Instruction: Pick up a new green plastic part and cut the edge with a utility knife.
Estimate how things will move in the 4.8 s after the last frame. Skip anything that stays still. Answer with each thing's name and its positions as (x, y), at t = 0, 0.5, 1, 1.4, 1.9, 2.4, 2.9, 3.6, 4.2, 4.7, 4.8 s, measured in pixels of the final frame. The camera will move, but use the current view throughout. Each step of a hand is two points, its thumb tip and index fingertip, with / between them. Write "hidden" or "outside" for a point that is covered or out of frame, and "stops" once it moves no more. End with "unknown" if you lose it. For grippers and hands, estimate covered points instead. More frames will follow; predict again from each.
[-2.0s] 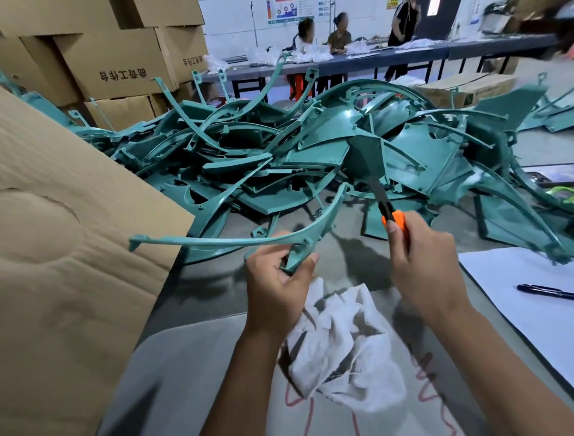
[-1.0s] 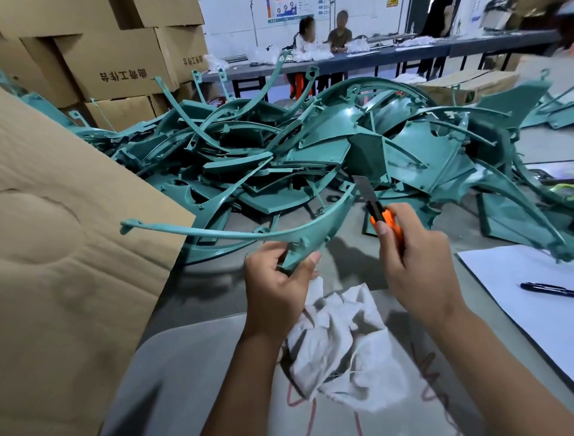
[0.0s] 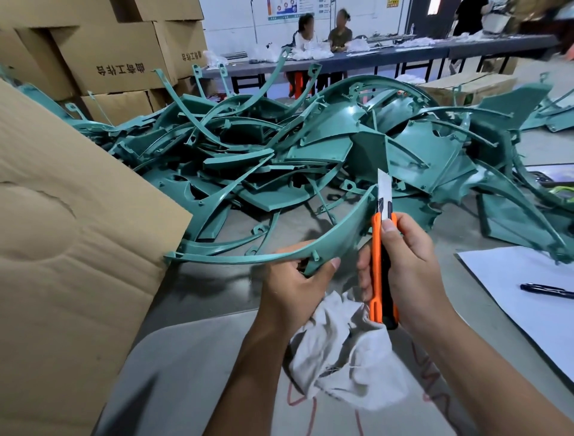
green plastic panel with curved arm: (330, 241) (334, 243) (329, 244) (323, 243) (323, 240) (322, 215) (304, 230) (307, 204) (307, 208) (306, 218) (306, 218)
orange utility knife: (382, 254) (377, 256) (390, 260) (384, 262) (386, 256) (389, 271) (405, 229) (369, 251) (369, 245) stops
left hand: (334, 260)/(334, 249) (338, 254)/(339, 245) (328, 251)/(332, 240) (322, 250)/(326, 235) (323, 250)/(327, 234) (320, 243)/(318, 228) (296, 231)/(295, 254) (287, 213)/(299, 217) (295, 213)/(307, 222) (302, 221)/(307, 228) (301, 221)/(306, 229)
right hand: (387, 217)/(379, 239) (377, 222)/(371, 244) (388, 226)/(378, 238) (378, 228)/(370, 242) (381, 219)/(372, 236) (382, 237)/(374, 247) (391, 225)/(392, 241) (356, 251)/(363, 262) (361, 243)/(368, 255) stops

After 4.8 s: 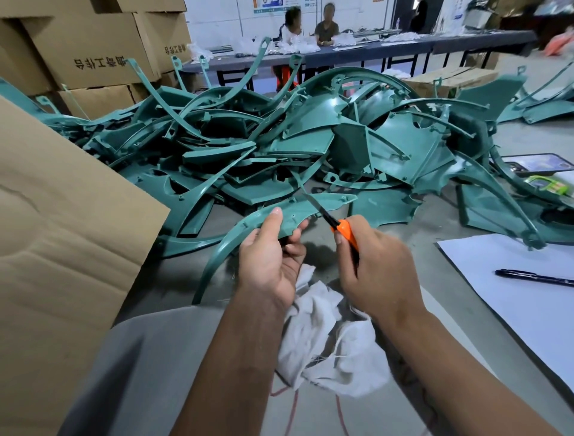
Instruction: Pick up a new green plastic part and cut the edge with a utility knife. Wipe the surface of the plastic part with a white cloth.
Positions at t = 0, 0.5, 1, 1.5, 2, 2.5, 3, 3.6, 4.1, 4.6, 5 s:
green plastic panel with curved arm: (287, 210) (273, 204) (286, 202) (313, 220) (286, 173) (305, 178) (316, 183) (278, 182) (314, 192) (297, 214) (338, 181)
orange utility knife: (345, 232) (376, 218) (375, 214) (398, 235) (424, 259) stops
white cloth: (330, 342) (330, 342) (330, 342) (330, 342) (311, 357) (348, 266) (345, 248) (353, 221) (358, 242) (356, 224) (391, 209)
left hand: (282, 214)/(287, 221) (267, 211)/(275, 218) (270, 213)/(278, 218) (287, 221)/(293, 216) (271, 204)/(267, 207) (291, 207)/(289, 208) (312, 218)/(316, 230) (269, 213)/(265, 219) (303, 221)/(279, 238) (286, 229)/(277, 235) (346, 244)/(339, 218)
right hand: (344, 232)/(351, 246) (373, 218)/(375, 236) (369, 213)/(377, 236) (351, 252)/(366, 252) (306, 360)/(294, 320) (339, 239)/(339, 230) (335, 225)/(338, 236) (357, 206)/(343, 215) (339, 225)/(374, 263) (347, 232)/(349, 234) (379, 202)/(381, 230)

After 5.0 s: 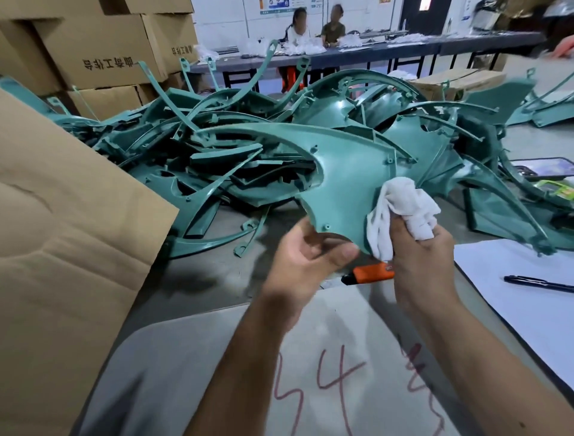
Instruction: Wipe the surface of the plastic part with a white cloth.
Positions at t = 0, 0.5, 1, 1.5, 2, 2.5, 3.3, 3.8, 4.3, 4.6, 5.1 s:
green plastic panel with curved arm: (345, 184) (318, 207) (308, 208) (318, 190) (328, 189) (311, 215) (289, 217) (341, 217) (343, 226) (342, 228) (335, 214)
white cloth: (399, 214) (380, 218) (357, 246) (355, 243) (356, 244) (380, 228) (341, 239) (385, 222) (382, 230) (385, 230) (433, 218)
left hand: (353, 248)/(346, 222) (328, 248)/(323, 255) (283, 238)/(288, 232) (317, 220)/(321, 210) (316, 217)/(305, 188) (300, 237)/(303, 213) (278, 222)/(284, 225) (262, 225)/(287, 232) (324, 231)/(334, 220) (326, 238)/(331, 247) (309, 231)/(318, 232)
right hand: (386, 206)/(388, 234) (380, 209)/(368, 230) (346, 242)/(362, 261) (350, 228)/(353, 255) (350, 230)/(360, 257) (374, 210)/(361, 227) (338, 236)/(333, 237) (387, 222)/(387, 220) (373, 221)/(379, 236) (369, 219)/(382, 230) (417, 216)/(430, 221)

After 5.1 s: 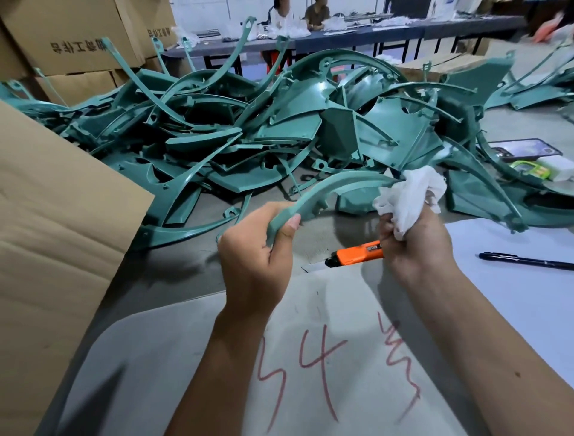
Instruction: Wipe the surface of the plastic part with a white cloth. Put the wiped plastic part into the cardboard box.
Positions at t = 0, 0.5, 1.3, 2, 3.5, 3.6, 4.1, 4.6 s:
green plastic panel with curved arm: (314, 196) (307, 203) (288, 205) (280, 202) (297, 49) outside hidden hidden
white cloth: (411, 198) (343, 222) (345, 210) (335, 210) (310, 251) stops
left hand: (288, 215)/(297, 215) (299, 218)/(296, 208) (271, 212)/(270, 201) (266, 210)/(271, 200) (228, 34)/(244, 52) outside unknown
right hand: (396, 197)/(409, 202) (334, 217)/(340, 228) (336, 206)/(350, 236) (316, 229)/(328, 253) (322, 114)/(316, 108) (298, 31)/(303, 24) outside outside

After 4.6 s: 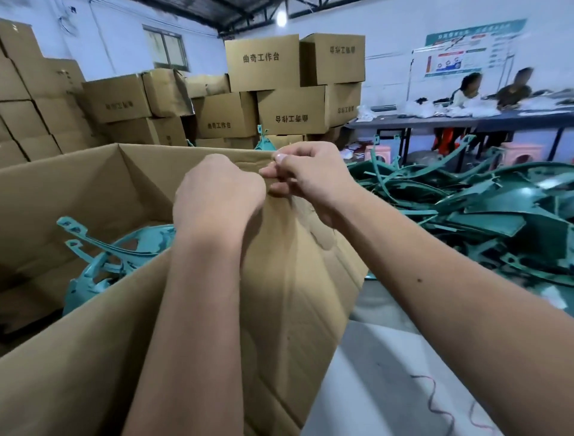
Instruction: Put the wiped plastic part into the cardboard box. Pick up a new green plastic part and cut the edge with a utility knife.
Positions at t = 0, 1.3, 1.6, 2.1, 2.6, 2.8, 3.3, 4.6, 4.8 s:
orange utility knife: outside outside outside outside outside outside (573, 355) outside outside
white cloth: (487, 336) (487, 336) (487, 336) (487, 336) (473, 314) (440, 291) (390, 288) stops
green plastic panel with curved arm: (498, 193) hidden (473, 190) (490, 251) (431, 228) (451, 214) (449, 288) (451, 276) (447, 273)
left hand: (235, 185)/(238, 183) (468, 230)/(469, 219) (452, 228)/(445, 218) (489, 238)/(491, 237) (424, 235)/(428, 217) (437, 221)/(439, 205) (455, 283)/(445, 268) (458, 288)/(457, 279) (459, 291)/(456, 278)
right hand: (279, 160)/(273, 162) (501, 209)/(479, 179) (501, 198)/(493, 192) (561, 279)/(554, 273) (499, 332)/(490, 313) (443, 287)/(447, 274) (530, 365)/(538, 350) (572, 303)/(570, 328) (573, 299)/(566, 320)

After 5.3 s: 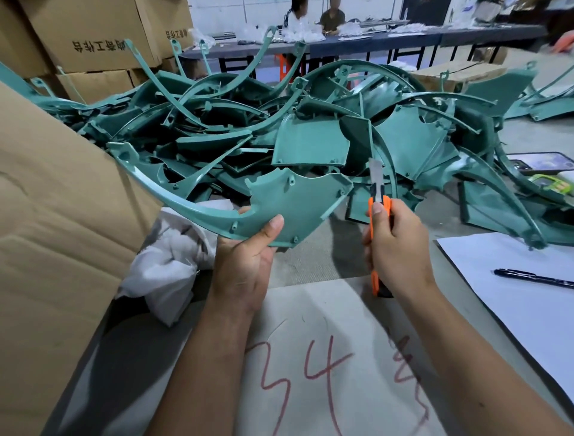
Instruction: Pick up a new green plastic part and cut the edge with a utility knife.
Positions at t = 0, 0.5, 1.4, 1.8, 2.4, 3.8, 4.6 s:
orange utility knife: (378, 225) (361, 241) (371, 233) (372, 212) (320, 244) (336, 229) (397, 224)
green plastic panel with curved arm: (287, 205) (277, 203) (257, 211) (272, 211) (272, 183) (263, 191) (285, 204)
left hand: (280, 223)/(278, 197) (276, 224)/(279, 210) (267, 225)/(264, 210) (244, 196)/(251, 196) (229, 190)/(236, 210) (217, 198)/(237, 202) (237, 204)/(250, 219)
right hand: (377, 203)/(371, 222) (357, 211)/(354, 235) (366, 208)/(362, 230) (360, 205)/(369, 227) (305, 243)/(324, 262) (326, 225)/(339, 242) (365, 206)/(368, 208)

